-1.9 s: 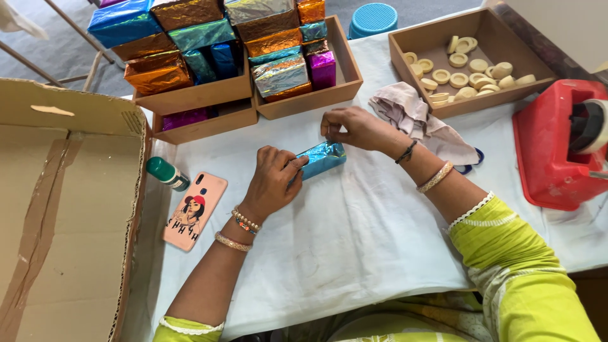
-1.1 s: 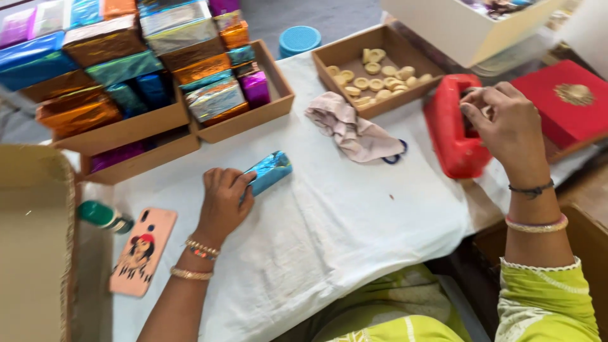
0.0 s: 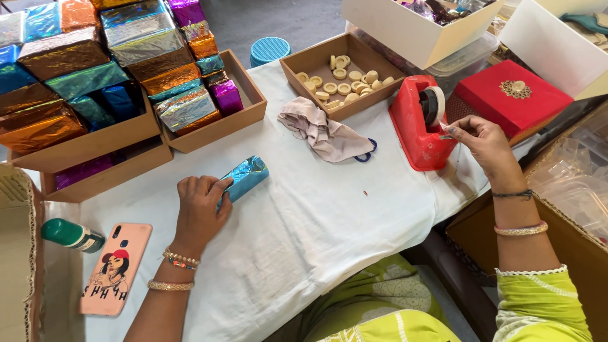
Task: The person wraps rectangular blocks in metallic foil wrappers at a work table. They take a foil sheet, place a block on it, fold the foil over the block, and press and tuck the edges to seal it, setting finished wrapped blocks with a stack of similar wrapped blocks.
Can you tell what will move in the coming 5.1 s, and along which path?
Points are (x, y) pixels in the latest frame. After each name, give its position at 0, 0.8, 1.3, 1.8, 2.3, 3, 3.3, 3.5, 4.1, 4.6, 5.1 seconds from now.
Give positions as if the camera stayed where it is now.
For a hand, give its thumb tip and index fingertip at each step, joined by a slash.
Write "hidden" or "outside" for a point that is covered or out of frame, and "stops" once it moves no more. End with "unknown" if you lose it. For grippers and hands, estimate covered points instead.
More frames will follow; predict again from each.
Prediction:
piece of clear tape: (445, 127) (446, 128) (448, 131) (450, 136) (451, 140) (304, 156) (234, 163) (230, 165) (226, 165) stops
right hand: (452, 130)/(450, 128) (451, 129)/(463, 119) (452, 137)/(467, 127) (449, 149)/(466, 147) (447, 149)/(459, 148) (292, 163)/(291, 153) (238, 174)/(234, 162) (234, 174)/(229, 163) stops

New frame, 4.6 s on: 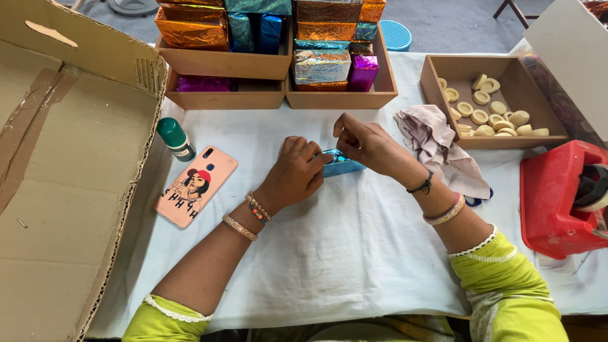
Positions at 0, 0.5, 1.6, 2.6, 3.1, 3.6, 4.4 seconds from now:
right hand: (339, 149)/(340, 134) (338, 149)/(340, 137) (343, 145)/(334, 134) (333, 152)/(325, 134) (336, 149)/(333, 147) (339, 153)/(331, 144) (333, 170)/(325, 147)

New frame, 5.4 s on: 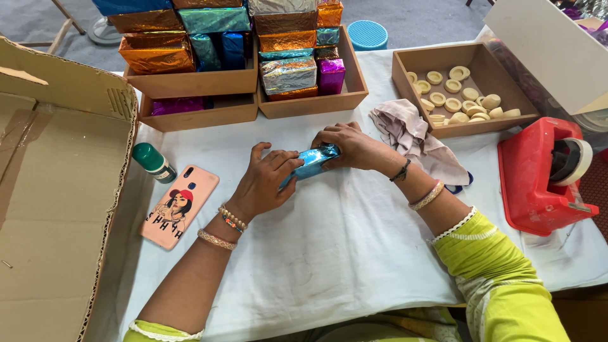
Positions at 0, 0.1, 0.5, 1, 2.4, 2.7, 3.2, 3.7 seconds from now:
left hand: (294, 178)/(301, 162) (294, 178)/(301, 162) (294, 178)/(300, 163) (292, 176)/(300, 161) (291, 174)/(296, 151) stops
right hand: (325, 170)/(315, 150) (324, 170)/(315, 151) (328, 160)/(320, 142) (326, 159)/(320, 145) (319, 149)/(317, 139) (319, 149)/(318, 139) (318, 145)/(317, 138) (321, 150)/(320, 138)

